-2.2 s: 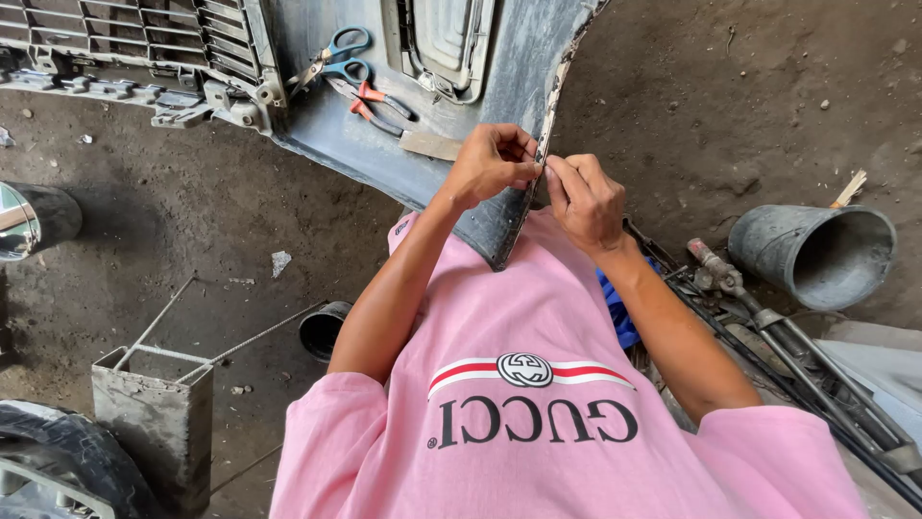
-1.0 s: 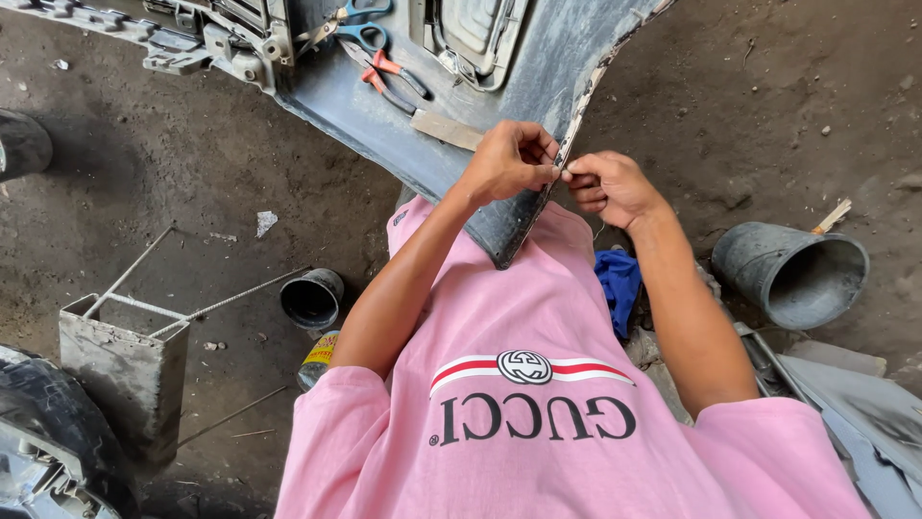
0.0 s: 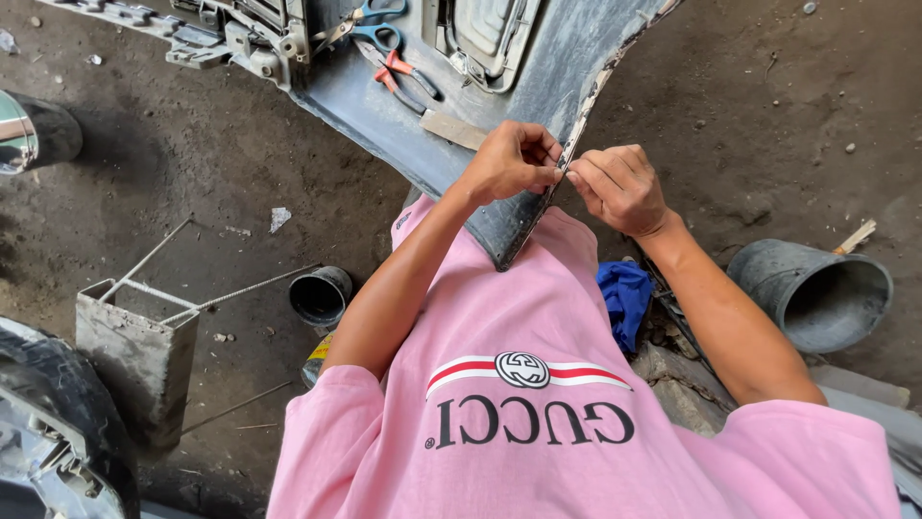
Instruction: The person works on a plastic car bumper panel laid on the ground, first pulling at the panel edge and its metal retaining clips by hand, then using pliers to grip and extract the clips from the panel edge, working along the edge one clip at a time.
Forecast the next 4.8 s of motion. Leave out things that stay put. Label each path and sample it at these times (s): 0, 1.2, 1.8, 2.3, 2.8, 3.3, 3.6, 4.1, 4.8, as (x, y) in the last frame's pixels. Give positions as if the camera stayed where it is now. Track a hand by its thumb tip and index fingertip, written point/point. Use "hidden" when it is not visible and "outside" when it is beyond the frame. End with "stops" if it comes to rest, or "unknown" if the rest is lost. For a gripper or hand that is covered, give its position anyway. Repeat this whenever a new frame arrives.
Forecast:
thin metal wire: (566, 172) (577, 169) (567, 176) (565, 187) (564, 179) (562, 205) (587, 196) (566, 177) (579, 167)
right hand: (571, 172)/(575, 164) (590, 170)/(592, 160) (593, 184)/(576, 172) (572, 191)/(574, 179) (577, 185)/(575, 178) (564, 184)/(569, 180) (568, 175)/(583, 185) (579, 169)/(584, 185) (582, 176)/(582, 165)

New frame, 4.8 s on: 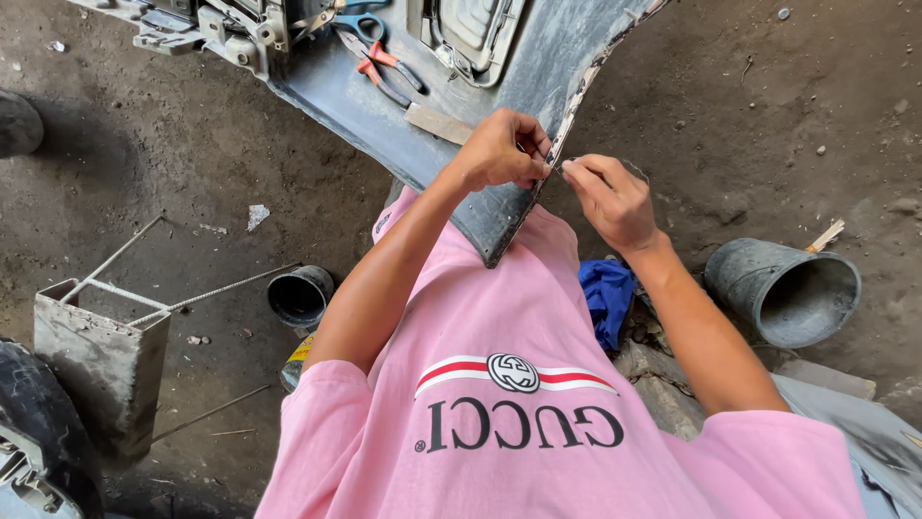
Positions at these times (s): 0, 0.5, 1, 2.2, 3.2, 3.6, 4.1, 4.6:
thin metal wire: (565, 164) (554, 172) (553, 171) (552, 169) (551, 171) (568, 196) (551, 175) (593, 142)
right hand: (568, 174)/(568, 162) (560, 175)/(560, 163) (562, 168)/(557, 179) (561, 176)/(558, 165) (555, 174)/(561, 167) (554, 169)/(570, 179) (567, 170)/(564, 183) (664, 130)/(667, 127)

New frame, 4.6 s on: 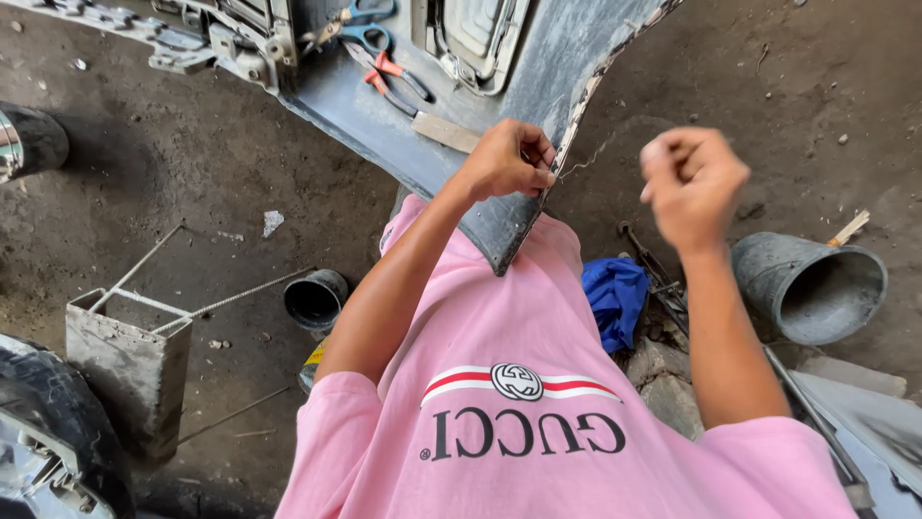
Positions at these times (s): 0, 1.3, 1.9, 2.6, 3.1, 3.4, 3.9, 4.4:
thin metal wire: (598, 148) (558, 186) (559, 189) (559, 184) (556, 183) (587, 229) (560, 183) (574, 214)
right hand: (669, 135)/(672, 132) (568, 175)/(568, 186) (566, 194)/(564, 184) (562, 183)/(571, 187) (570, 175)/(575, 182) (574, 183)/(572, 193) (565, 176)/(564, 186) (566, 177)/(565, 191)

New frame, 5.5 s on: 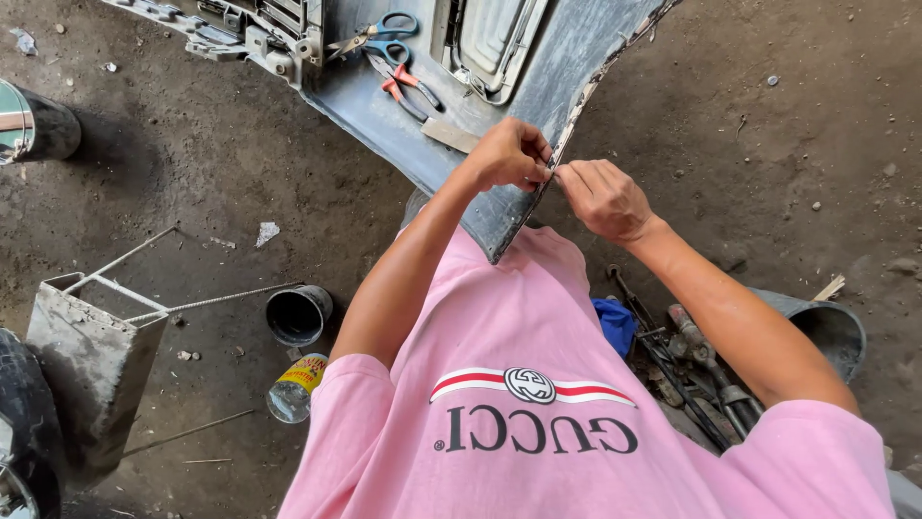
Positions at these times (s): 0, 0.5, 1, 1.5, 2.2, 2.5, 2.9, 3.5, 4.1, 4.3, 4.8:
orange-handled needle-nose pliers: (395, 79) (395, 79) (395, 79) (383, 87) (624, 169) (649, 211) (630, 179) (624, 178) (620, 184) (612, 201) (607, 211)
thin metal wire: (553, 174) (553, 177) (550, 183) (550, 183) (550, 183) (550, 183) (562, 206) (561, 209) (561, 210) (573, 198) (604, 169)
left hand: (548, 174)/(546, 162) (547, 178)/(546, 167) (445, 89)/(442, 94) (398, 63)/(393, 86) (588, 209)/(562, 190) (579, 215)/(547, 199) (584, 202)/(570, 185) (585, 199)/(570, 183) (583, 199)/(566, 183) (533, 226)/(530, 212) (578, 185)/(586, 169)
right hand: (563, 182)/(562, 171) (555, 176)/(559, 175) (610, 183)/(622, 160) (615, 216)/(609, 197) (646, 229)/(610, 187) (647, 243)/(641, 243) (636, 202)/(625, 188) (624, 201)/(621, 190) (618, 202)/(618, 201) (608, 225)/(616, 232) (614, 219)/(609, 237)

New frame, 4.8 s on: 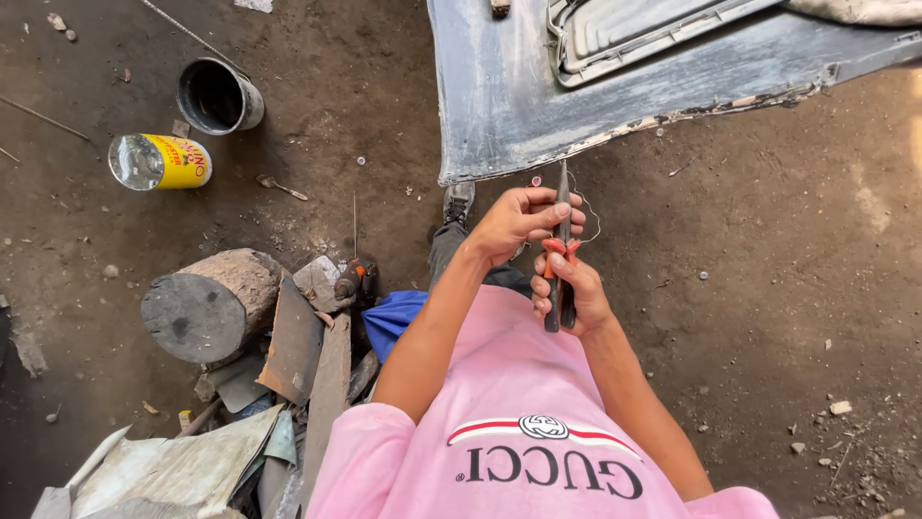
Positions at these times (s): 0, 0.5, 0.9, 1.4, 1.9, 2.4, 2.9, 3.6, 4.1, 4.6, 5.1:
orange-handled needle-nose pliers: (560, 247) (575, 247) (571, 247) (565, 240) (594, 285) (651, 217) (644, 210) (607, 194) (600, 182) (636, 178) (633, 160)
thin metal wire: (591, 213) (602, 215) (584, 223) (561, 231) (570, 226) (575, 230) (573, 234) (549, 180) stops
left hand: (563, 207)/(577, 202) (575, 206)/(584, 200) (568, 203)/(571, 191) (549, 191)/(564, 181) (554, 177)/(568, 175) (560, 181)/(562, 173) (558, 182)/(564, 184) (565, 188)/(566, 186) (573, 189)/(572, 184) (567, 188)/(567, 182) (561, 186)/(555, 175)
right hand: (561, 256)/(544, 267) (548, 288)/(605, 232) (563, 270)/(567, 248) (554, 269)/(578, 231) (596, 316)/(600, 279) (659, 242)/(650, 210) (659, 241)/(644, 193) (660, 209)/(626, 171) (621, 187)/(680, 177) (680, 174)/(686, 175) (625, 171)/(627, 156)

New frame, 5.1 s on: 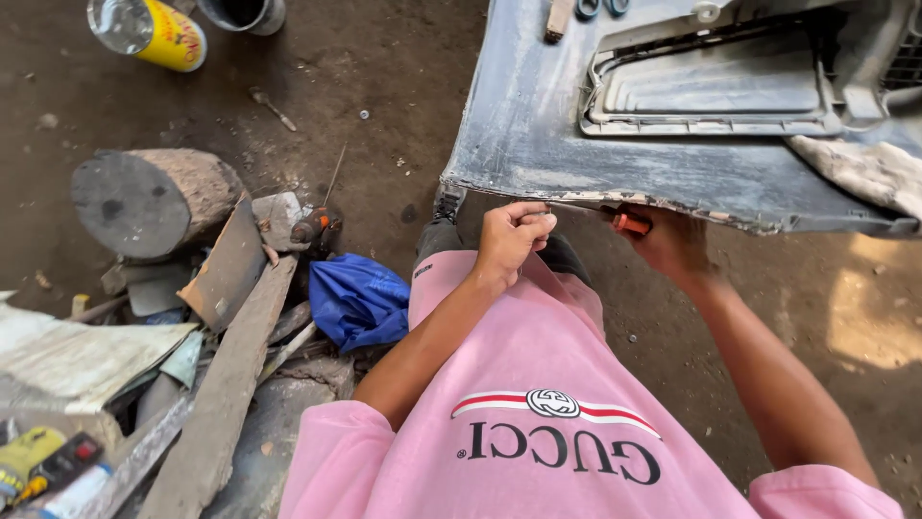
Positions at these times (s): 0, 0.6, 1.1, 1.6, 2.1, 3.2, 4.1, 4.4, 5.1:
orange-handled needle-nose pliers: (621, 221) (537, 217) (462, 211) (498, 198) (525, 185) hidden (631, 227) (559, 228) hidden
left hand: (552, 219)/(549, 207) (546, 214)/(537, 195) (468, 213)/(468, 175) (450, 231)/(462, 167) (486, 226)/(515, 214) (620, 287)/(594, 262) (552, 226)/(552, 220) stops
right hand: (610, 227)/(616, 215) (510, 239)/(514, 231) (426, 233)/(436, 223) (442, 223)/(449, 219) (468, 182)/(460, 175) (516, 267)/(537, 234) (667, 225)/(636, 228) (589, 202)/(569, 200) (587, 197)/(558, 189)

